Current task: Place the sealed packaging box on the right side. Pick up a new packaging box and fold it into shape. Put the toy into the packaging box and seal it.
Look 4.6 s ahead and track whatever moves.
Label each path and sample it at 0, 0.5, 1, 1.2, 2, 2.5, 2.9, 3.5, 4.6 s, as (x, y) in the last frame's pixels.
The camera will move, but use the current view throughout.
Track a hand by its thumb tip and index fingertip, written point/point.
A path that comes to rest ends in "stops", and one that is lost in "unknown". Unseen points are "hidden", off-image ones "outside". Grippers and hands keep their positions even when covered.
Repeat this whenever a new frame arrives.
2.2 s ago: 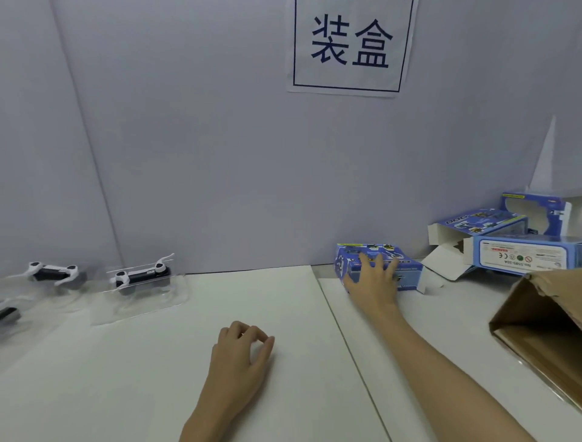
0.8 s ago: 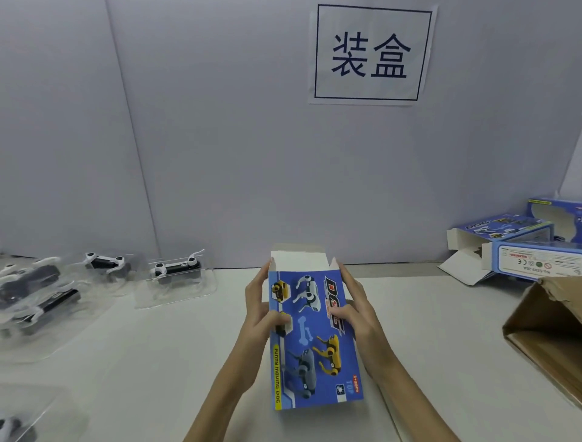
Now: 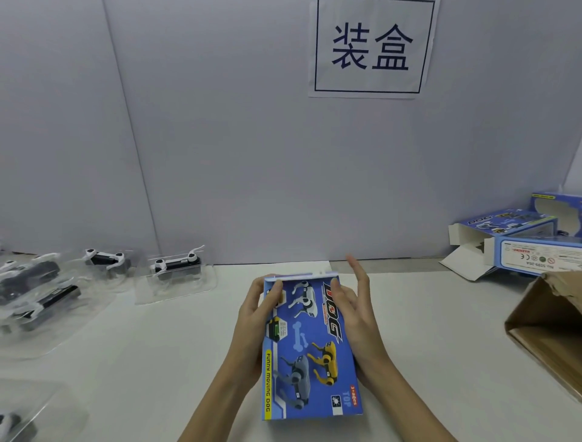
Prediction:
blue toy dog packaging box: (308, 346) (310, 328) (312, 295) (309, 290) (294, 298) (288, 298) (283, 298) (275, 297) (245, 271)
toy robot dog in clear tray: (13, 426) (13, 426) (13, 426) (13, 426) (13, 426) (15, 416) (234, 269) (344, 255) (306, 312)
left hand: (286, 279)/(284, 283) (288, 279)/(278, 274) (302, 308)/(286, 262) (305, 320)/(303, 269) (279, 342)/(275, 327) unknown
right hand: (334, 281)/(338, 264) (349, 277)/(347, 272) (359, 274)/(356, 271) (371, 273)/(367, 275) (258, 302)/(245, 301) outside/(12, 379) (216, 274)/(232, 246) (343, 267)/(352, 258) (309, 313)/(306, 281)

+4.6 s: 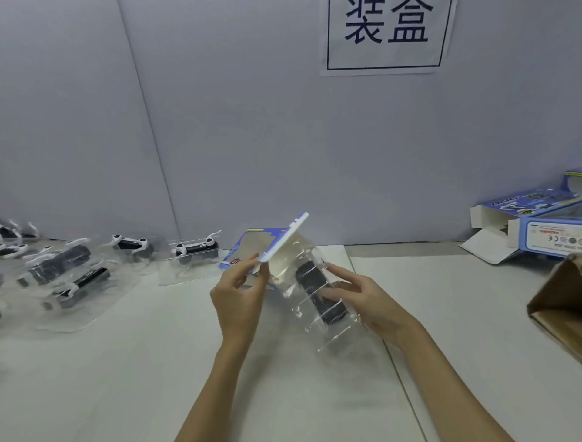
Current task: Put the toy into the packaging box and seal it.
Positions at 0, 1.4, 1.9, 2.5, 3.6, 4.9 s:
blue toy dog packaging box: (259, 252) (267, 257) (280, 274) (290, 277) (317, 297) (318, 305)
toy robot dog in clear tray: (320, 293) (332, 279) (329, 302) (285, 268) (311, 254) hidden
left hand: (262, 263)/(263, 265) (274, 278)/(279, 261) (300, 296)/(306, 282) (297, 305)/(302, 284) (308, 273)/(270, 244) (298, 263)/(275, 234)
right hand: (321, 293)/(319, 263) (333, 281)/(334, 243) (357, 290)/(337, 278) (358, 288)/(357, 273) (359, 243)/(350, 236) (365, 253)/(341, 247)

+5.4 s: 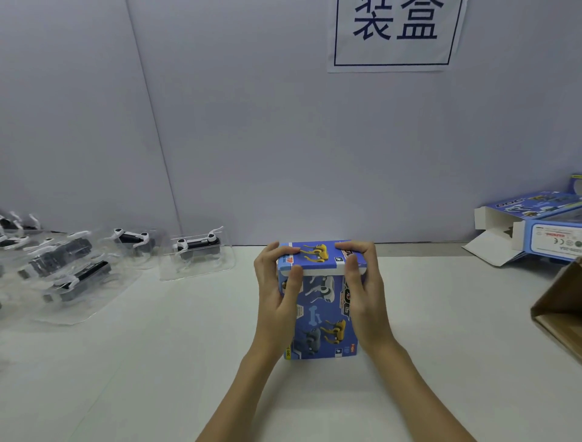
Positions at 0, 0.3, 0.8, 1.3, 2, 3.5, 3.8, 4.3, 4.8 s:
blue toy dog packaging box: (320, 303) (320, 302) (328, 278) (277, 269) (272, 287) stops
left hand: (294, 260)/(295, 247) (293, 259)/(296, 250) (311, 269)/(282, 243) (316, 295)/(276, 239) (325, 302)/(296, 248) (330, 312)/(316, 257) (333, 308)/(317, 256) (334, 306)/(316, 256) (333, 308)/(313, 265)
right hand: (353, 250)/(340, 248) (346, 253)/(339, 244) (369, 247)/(365, 243) (325, 264)/(325, 254) (318, 270)/(319, 244) (323, 268)/(317, 242) (324, 268)/(319, 245) (319, 267)/(319, 242) (319, 269)/(325, 242)

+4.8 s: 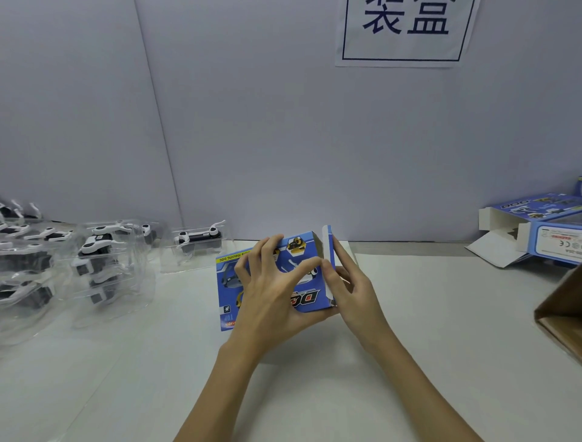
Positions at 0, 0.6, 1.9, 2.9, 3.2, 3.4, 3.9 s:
blue toy dog packaging box: (276, 279) (269, 283) (275, 287) (270, 283) (258, 278) stops
left hand: (337, 304)/(317, 261) (326, 306)/(308, 262) (333, 309)/(313, 247) (320, 287)/(286, 236) (307, 272)/(265, 227) (308, 272)/(267, 227) (314, 278)/(281, 232)
right hand: (323, 265)/(329, 238) (314, 267)/(319, 233) (325, 264)/(323, 235) (308, 276)/(321, 241) (304, 276)/(309, 247) (306, 276)/(306, 249) (314, 272)/(311, 249)

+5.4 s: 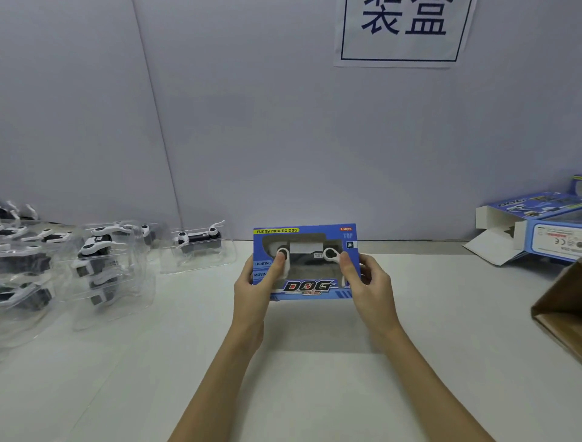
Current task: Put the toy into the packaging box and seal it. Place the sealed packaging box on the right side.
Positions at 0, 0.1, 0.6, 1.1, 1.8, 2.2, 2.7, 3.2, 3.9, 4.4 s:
blue toy dog packaging box: (306, 262) (304, 263) (378, 219) hidden hidden hidden hidden hidden hidden hidden
toy robot dog in clear tray: (307, 259) (306, 258) (379, 214) hidden hidden hidden hidden hidden hidden hidden
blue toy dog packaging box: (531, 209) (531, 209) (531, 209) (531, 209) (528, 208) (495, 261) (305, 249) (318, 263) (325, 276) (323, 276)
left hand: (281, 257)/(276, 249) (279, 255)/(275, 251) (250, 254)/(268, 263) (288, 277)/(298, 291) (301, 281)/(310, 295) (300, 282)/(307, 300) (306, 296)/(299, 278) (302, 260)/(284, 243) (307, 261)/(293, 232) (299, 245)/(283, 218)
right hand: (345, 256)/(341, 257) (342, 259)/(344, 257) (420, 220)/(402, 244) (428, 263)/(427, 254) (500, 249)/(512, 240) (418, 259)/(423, 246) (354, 248)/(350, 250) (372, 235)/(372, 222) (361, 236)/(337, 230) (351, 238)/(355, 217)

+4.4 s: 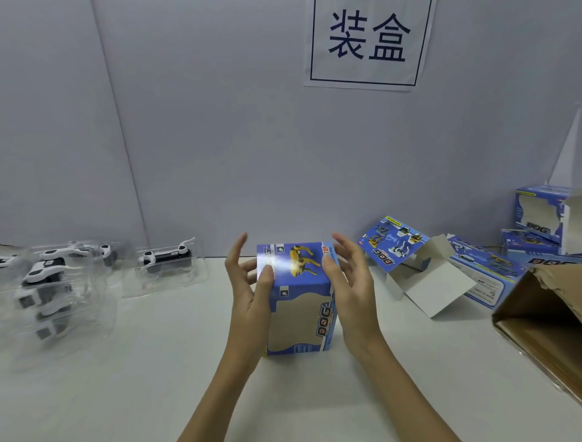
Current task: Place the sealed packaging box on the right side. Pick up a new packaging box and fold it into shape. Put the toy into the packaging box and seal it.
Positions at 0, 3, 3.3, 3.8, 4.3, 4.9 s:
blue toy dog packaging box: (296, 301) (229, 287) (224, 284) (228, 286) (220, 286) (219, 288)
toy robot dog in clear tray: (42, 281) (165, 228) (312, 260) (340, 264) (315, 278) (307, 285)
left hand: (272, 265)/(255, 237) (246, 306)/(240, 276) (244, 317)/(235, 285) (279, 314)/(280, 290) (257, 293)/(257, 276) (258, 297)/(260, 278)
right hand: (324, 255)/(328, 234) (203, 239)/(213, 233) (314, 275)/(325, 270) (339, 288)/(351, 280) (306, 290)/(302, 294) (299, 301)/(296, 295)

